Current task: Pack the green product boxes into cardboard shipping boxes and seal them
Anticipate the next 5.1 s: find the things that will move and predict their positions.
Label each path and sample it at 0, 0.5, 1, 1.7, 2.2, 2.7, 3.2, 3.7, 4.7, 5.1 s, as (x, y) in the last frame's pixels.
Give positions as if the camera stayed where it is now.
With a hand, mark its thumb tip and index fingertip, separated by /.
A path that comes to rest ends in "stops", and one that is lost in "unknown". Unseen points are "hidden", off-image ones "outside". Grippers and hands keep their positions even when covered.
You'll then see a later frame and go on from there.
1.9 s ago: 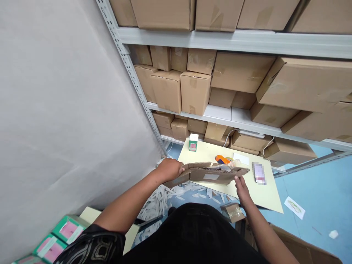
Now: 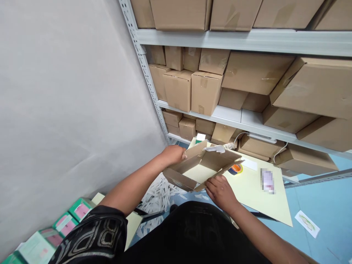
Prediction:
brown cardboard shipping box: (202, 167) (209, 164) (205, 163) (204, 161) (204, 160) (205, 163) (205, 159) (207, 164) (213, 169) (212, 168)
orange and blue tape dispenser: (235, 169) (235, 169) (235, 169) (235, 169) (235, 169) (235, 169) (235, 169) (235, 169) (233, 164) (241, 160)
left hand: (186, 157)/(183, 155) (192, 153)/(189, 152) (187, 152)/(180, 138) (187, 161)/(181, 148) (189, 179)/(190, 163) (187, 180)/(188, 175) (190, 147)/(189, 140) (189, 164)/(191, 159) (193, 167)/(197, 162) (192, 166)/(196, 162)
right hand: (206, 187)/(204, 184) (238, 166)/(239, 158) (234, 172)/(233, 174) (230, 173)/(229, 177) (222, 181)/(224, 168) (220, 192)/(219, 178) (218, 182)/(219, 178) (219, 177)/(226, 170) (233, 170)/(232, 168) (245, 165)/(242, 166)

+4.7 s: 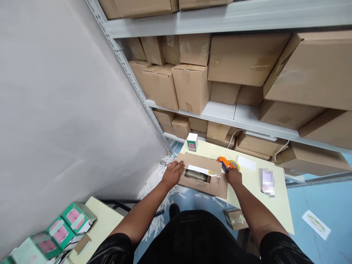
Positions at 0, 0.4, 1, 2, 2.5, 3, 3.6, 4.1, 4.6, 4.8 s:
brown cardboard shipping box: (201, 175) (200, 174) (186, 173) (186, 173) (194, 175) (192, 174) (197, 170) (198, 168) stops
orange and blue tape dispenser: (228, 166) (235, 162) (184, 162) (184, 163) (194, 164) (194, 165) (242, 179) (239, 190) (242, 194) (243, 196)
left hand: (181, 171)/(187, 165) (180, 170)/(185, 165) (173, 155)/(179, 160) (174, 158)/(176, 163) (177, 161)/(178, 166) (183, 157)/(185, 151) stops
right hand: (228, 172)/(227, 170) (239, 168)/(236, 169) (186, 161)/(192, 165) (184, 161)/(190, 165) (190, 161)/(197, 165) (190, 161)/(197, 166) (238, 172)/(246, 181) (235, 179)/(238, 187) unknown

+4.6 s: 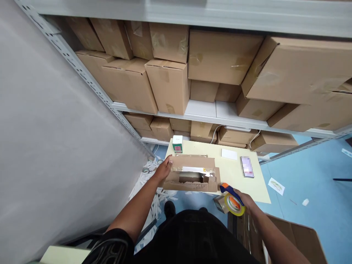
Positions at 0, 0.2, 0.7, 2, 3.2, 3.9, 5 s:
brown cardboard shipping box: (191, 173) (192, 173) (193, 178) (195, 182) (196, 181) (207, 190) hidden
orange and blue tape dispenser: (231, 184) (232, 185) (228, 174) (233, 176) stops
left hand: (172, 161)/(172, 155) (173, 161)/(172, 155) (173, 167)/(174, 165) (177, 180)/(175, 174) (170, 178)/(171, 174) (185, 217)/(181, 206) unknown

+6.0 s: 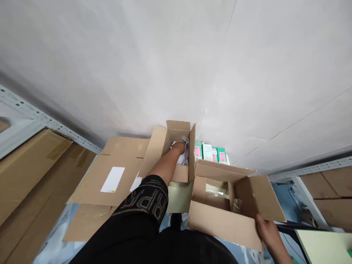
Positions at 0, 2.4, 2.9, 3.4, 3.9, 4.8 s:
brown cardboard shipping box: (228, 202) outside outside outside outside outside
right hand: (254, 213)/(251, 219) outside outside outside outside unknown

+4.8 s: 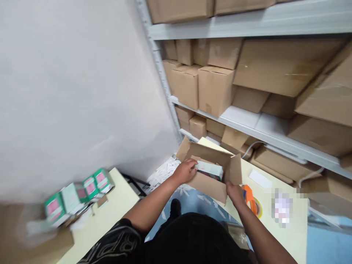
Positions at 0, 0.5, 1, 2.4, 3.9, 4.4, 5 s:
brown cardboard shipping box: (209, 171) (164, 198) outside outside hidden (168, 226) (201, 170)
green and white product box: (209, 170) (160, 198) outside outside hidden (172, 220) (201, 170)
white paper filler: hidden hidden hidden outside hidden (151, 200) (190, 154)
left hand: (196, 170)/(199, 166) (124, 249)/(130, 239) outside (9, 253)/(12, 249) outside (133, 217)/(139, 204) (182, 161)/(187, 152)

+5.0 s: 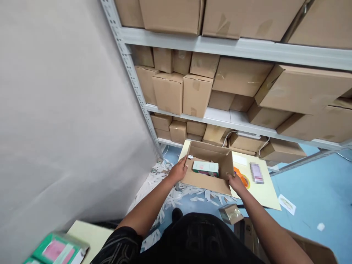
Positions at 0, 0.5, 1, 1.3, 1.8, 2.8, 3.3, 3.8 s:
brown cardboard shipping box: (208, 167) (207, 161) (209, 157) (209, 157) (210, 157) (205, 159) stops
orange and blue tape dispenser: (241, 178) (241, 178) (241, 178) (241, 178) (239, 176) (207, 153) (210, 154) (210, 157)
left hand: (187, 166)/(188, 156) (189, 160)/(192, 159) (192, 144)/(190, 138) (197, 152)/(197, 151) (197, 156)/(202, 153) (195, 143)/(196, 150) (182, 145)/(183, 149) (186, 152)/(186, 152)
right hand: (227, 173)/(227, 172) (231, 184)/(224, 171) (223, 164)/(226, 162) (223, 164)/(226, 162) (237, 176)/(239, 179) (205, 145)/(212, 152) (205, 145)/(214, 151) (204, 149)/(213, 154)

